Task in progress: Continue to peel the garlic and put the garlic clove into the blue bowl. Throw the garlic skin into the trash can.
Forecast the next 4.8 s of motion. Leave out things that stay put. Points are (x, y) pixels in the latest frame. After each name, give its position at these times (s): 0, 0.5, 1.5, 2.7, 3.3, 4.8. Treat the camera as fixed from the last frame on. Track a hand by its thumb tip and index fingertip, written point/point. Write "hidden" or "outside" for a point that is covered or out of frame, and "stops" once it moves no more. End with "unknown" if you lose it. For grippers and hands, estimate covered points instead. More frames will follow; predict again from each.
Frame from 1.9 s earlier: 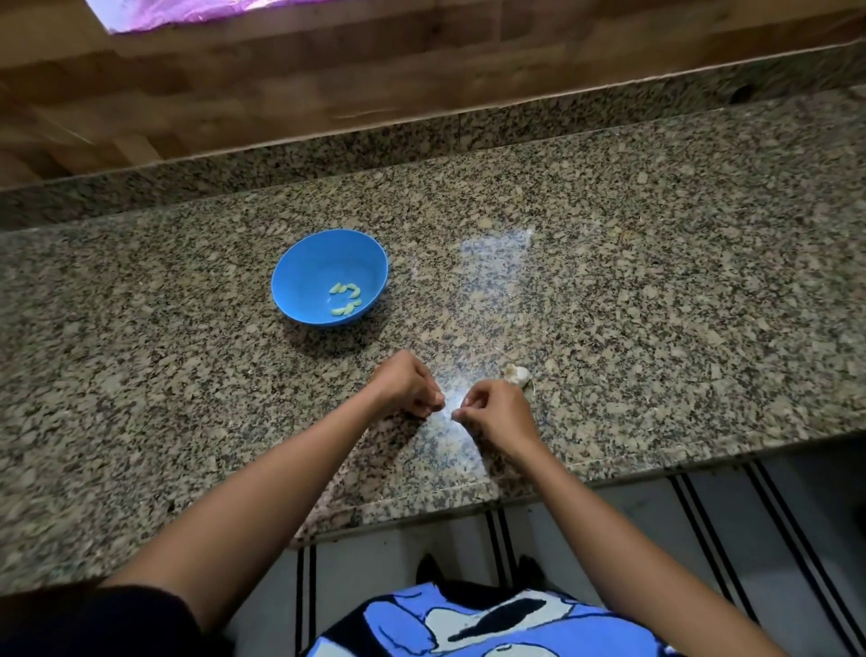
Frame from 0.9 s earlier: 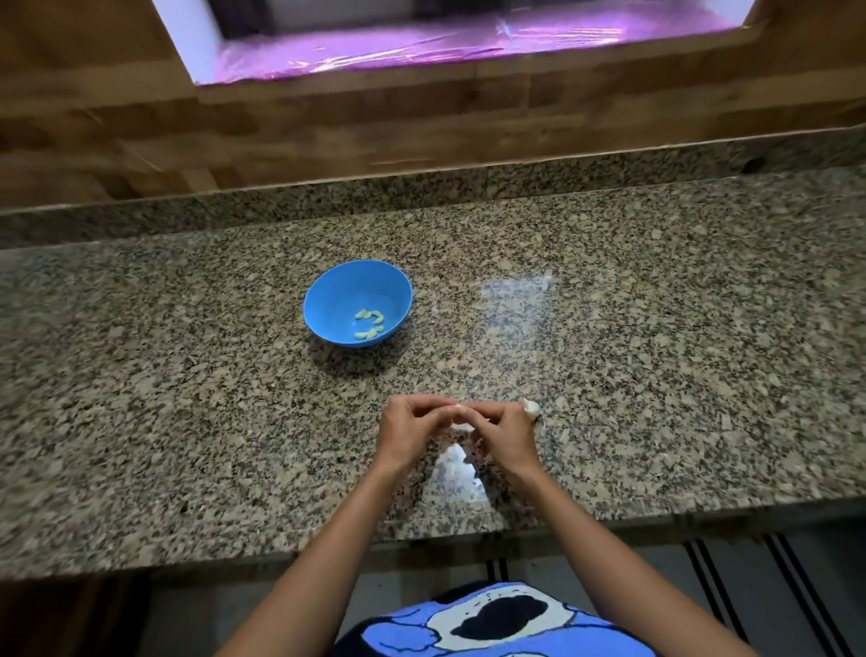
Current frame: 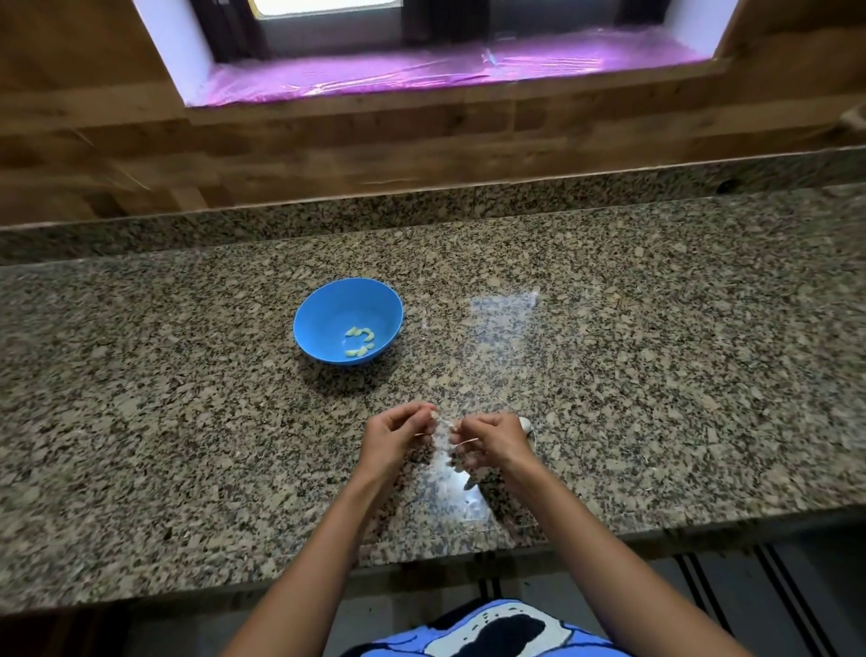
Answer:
garlic clove: (434, 415) (430, 424) (435, 424) (439, 429) (399, 431) hidden
papery garlic skin: hidden (465, 471) (465, 471) (465, 471) (465, 471) outside
left hand: (430, 415)/(435, 409) (425, 428)/(426, 420) (432, 427)/(431, 417) (434, 430)/(433, 424) (392, 433)/(394, 420) outside
right hand: (459, 424)/(451, 434) (445, 428)/(442, 418) (433, 425)/(434, 421) (443, 425)/(435, 426) (488, 427)/(479, 441) outside

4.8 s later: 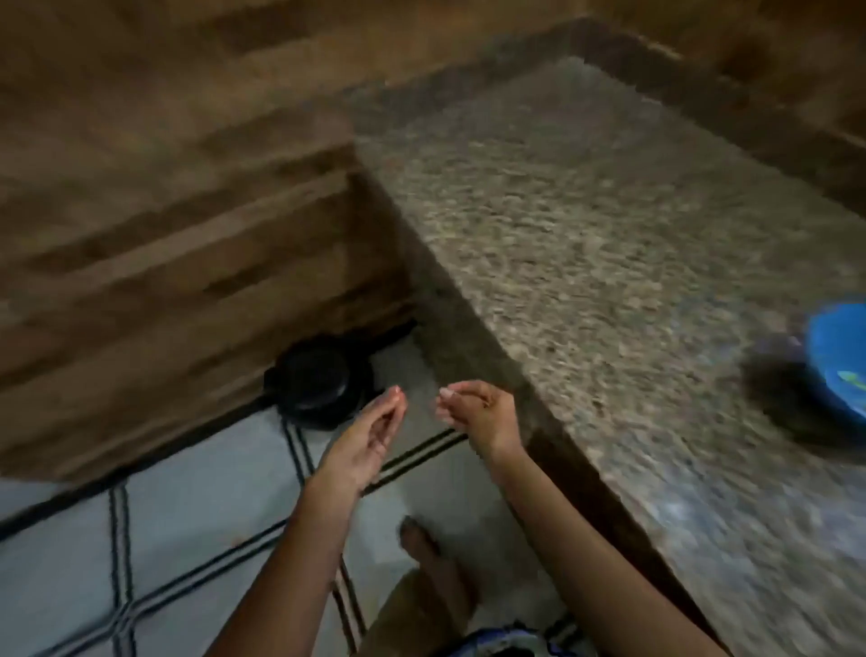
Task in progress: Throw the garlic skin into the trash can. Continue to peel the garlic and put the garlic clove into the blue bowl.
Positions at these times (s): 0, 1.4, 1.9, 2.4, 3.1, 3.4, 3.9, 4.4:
papery garlic skin: (445, 394) (318, 340) (312, 366) hidden hidden hidden hidden hidden
right hand: (440, 394)/(442, 394) (323, 343)/(326, 346) (327, 347)/(334, 344) (435, 262)/(434, 254) outside outside outside outside

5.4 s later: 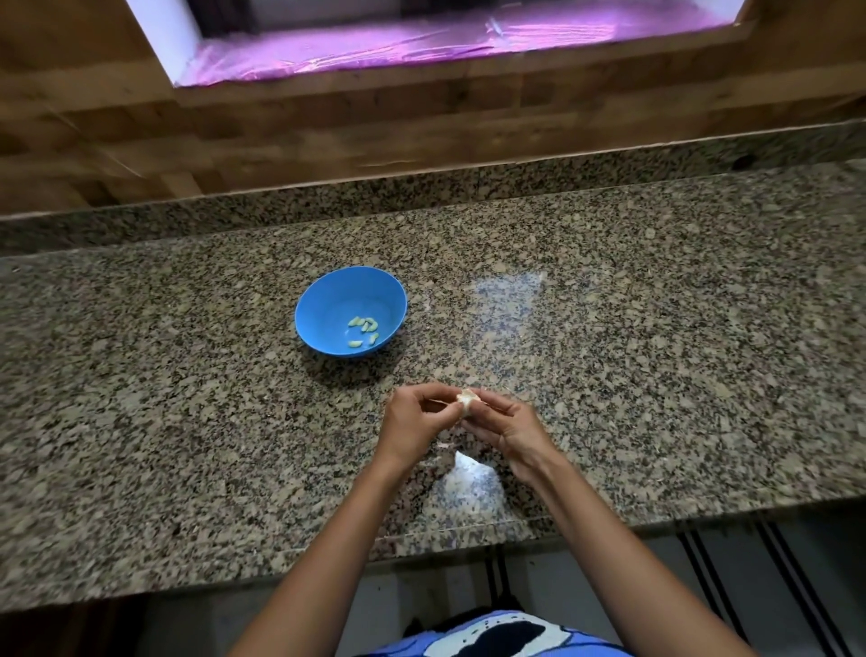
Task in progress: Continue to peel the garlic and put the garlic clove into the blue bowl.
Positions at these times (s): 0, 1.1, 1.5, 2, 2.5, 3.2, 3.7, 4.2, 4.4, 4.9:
white garlic bulb: (467, 402) (500, 407) (511, 408) stops
garlic clove: hidden hidden (430, 448) (437, 446) (431, 425) (432, 415) (437, 421) (417, 411) (418, 418) (427, 420)
left hand: (468, 406)/(465, 393) (416, 411)/(419, 408) (429, 439)/(422, 441) (435, 441)/(429, 442) (423, 429)/(427, 431) (426, 416)/(430, 407) (436, 426)/(437, 409) (410, 411)/(419, 404) (414, 419)/(419, 409) (422, 423)/(423, 411)
right hand: (469, 406)/(464, 392) (479, 403)/(476, 377) (441, 440)/(455, 423) (445, 437)/(459, 431) (444, 415)/(437, 409) (438, 417)/(435, 411) (439, 418)/(435, 420) (449, 420)/(446, 431) (454, 424)/(448, 432) (428, 419)/(430, 410)

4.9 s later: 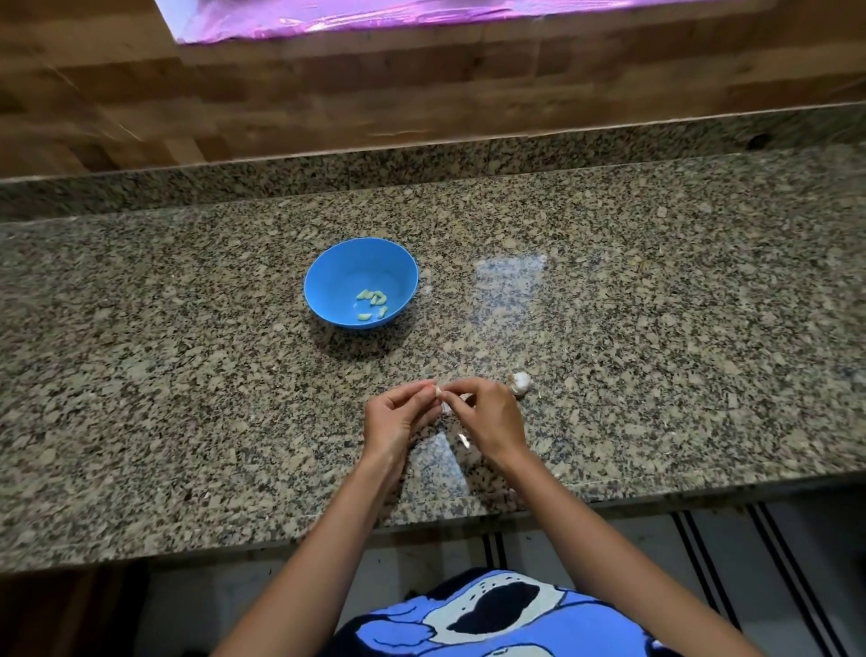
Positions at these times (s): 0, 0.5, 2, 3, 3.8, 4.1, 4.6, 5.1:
garlic clove: (438, 392) (440, 391) (442, 386) (449, 381) (442, 395) (406, 389) hidden hidden
papery garlic skin: (464, 440) (464, 440) (464, 440) (464, 440) (463, 405) (463, 394) (488, 414) (392, 428)
left hand: (434, 394)/(434, 383) (439, 395)/(439, 383) (440, 391)/(439, 377) (448, 386)/(443, 373) (439, 397)/(430, 369) (402, 389)/(392, 375) (464, 412)/(472, 383) (385, 431)/(391, 424)
right hand: (440, 391)/(441, 382) (440, 389)/(437, 387) (439, 387)/(441, 393) (443, 382)/(441, 385) (447, 396)/(442, 399) (468, 391)/(463, 393) (491, 408)/(488, 406) (411, 422)/(398, 417)

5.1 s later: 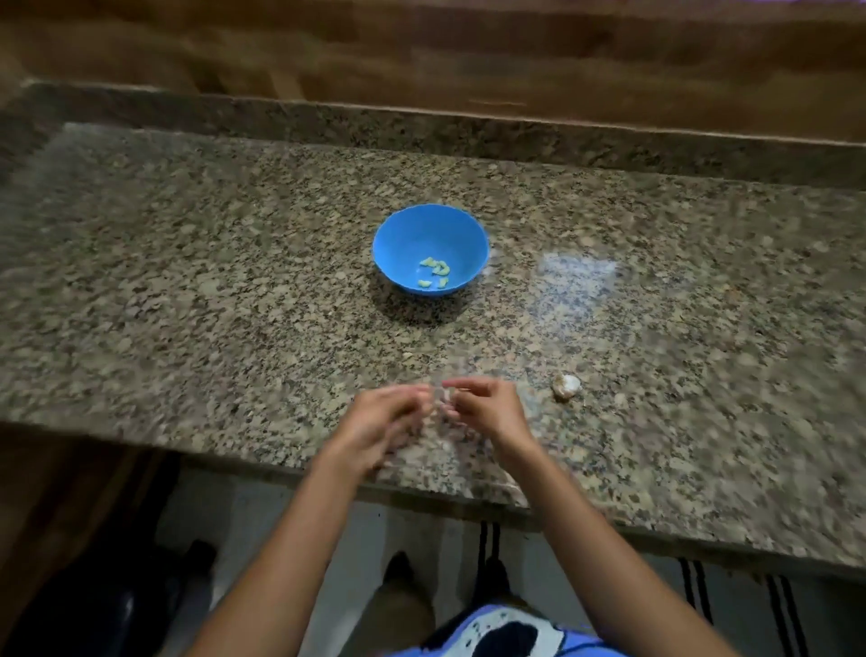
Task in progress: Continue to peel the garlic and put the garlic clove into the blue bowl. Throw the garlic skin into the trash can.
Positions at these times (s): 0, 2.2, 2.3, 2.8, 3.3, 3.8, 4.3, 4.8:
white garlic bulb: (566, 387) (566, 387) (566, 387) (566, 387) (566, 387) (571, 385) (553, 377) (534, 354)
papery garlic skin: (445, 397) (61, 614) hidden hidden hidden hidden hidden hidden
left hand: (426, 399)/(433, 393) (70, 636)/(55, 641) (58, 635)/(53, 638) outside (377, 378)/(387, 363) (424, 329)/(431, 319) (510, 303)/(514, 298) (531, 354)/(532, 340)
right hand: (454, 396)/(442, 388) (73, 611)/(66, 610) (59, 614)/(55, 616) outside (413, 371)/(408, 359) (567, 388)/(583, 363) (536, 376)/(557, 355) (535, 356)/(525, 341)

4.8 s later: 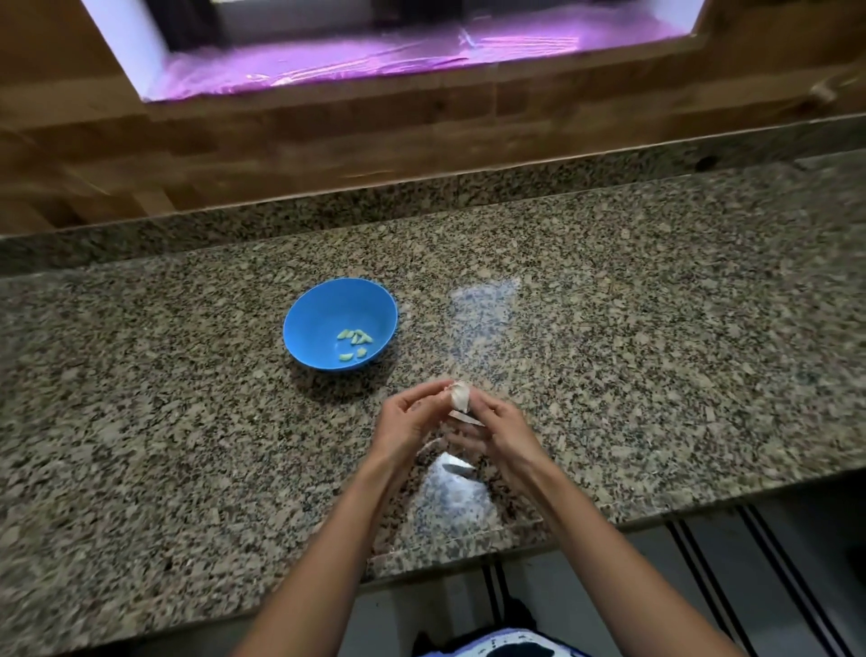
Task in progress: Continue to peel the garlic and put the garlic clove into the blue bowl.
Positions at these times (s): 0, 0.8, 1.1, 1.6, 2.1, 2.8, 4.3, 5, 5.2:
white garlic bulb: (460, 397) (463, 389) (462, 400) (454, 410) (478, 404) (499, 414) stops
garlic clove: hidden hidden hidden hidden (420, 426) (427, 450) (432, 438) (439, 434) (420, 422)
left hand: (457, 399)/(455, 384) (455, 394)/(456, 384) (458, 398)/(462, 402) (461, 411)/(462, 420) (412, 419)/(419, 419) (426, 454)/(424, 454) (423, 437)/(423, 429) (430, 439)/(432, 421) (426, 429)/(422, 415)
right hand: (463, 399)/(449, 387) (465, 391)/(457, 379) (459, 401)/(454, 391) (449, 413)/(443, 408) (473, 406)/(473, 397) (428, 487)/(444, 414) (439, 438)/(431, 443) (444, 435)/(437, 446) (448, 436)/(441, 446)

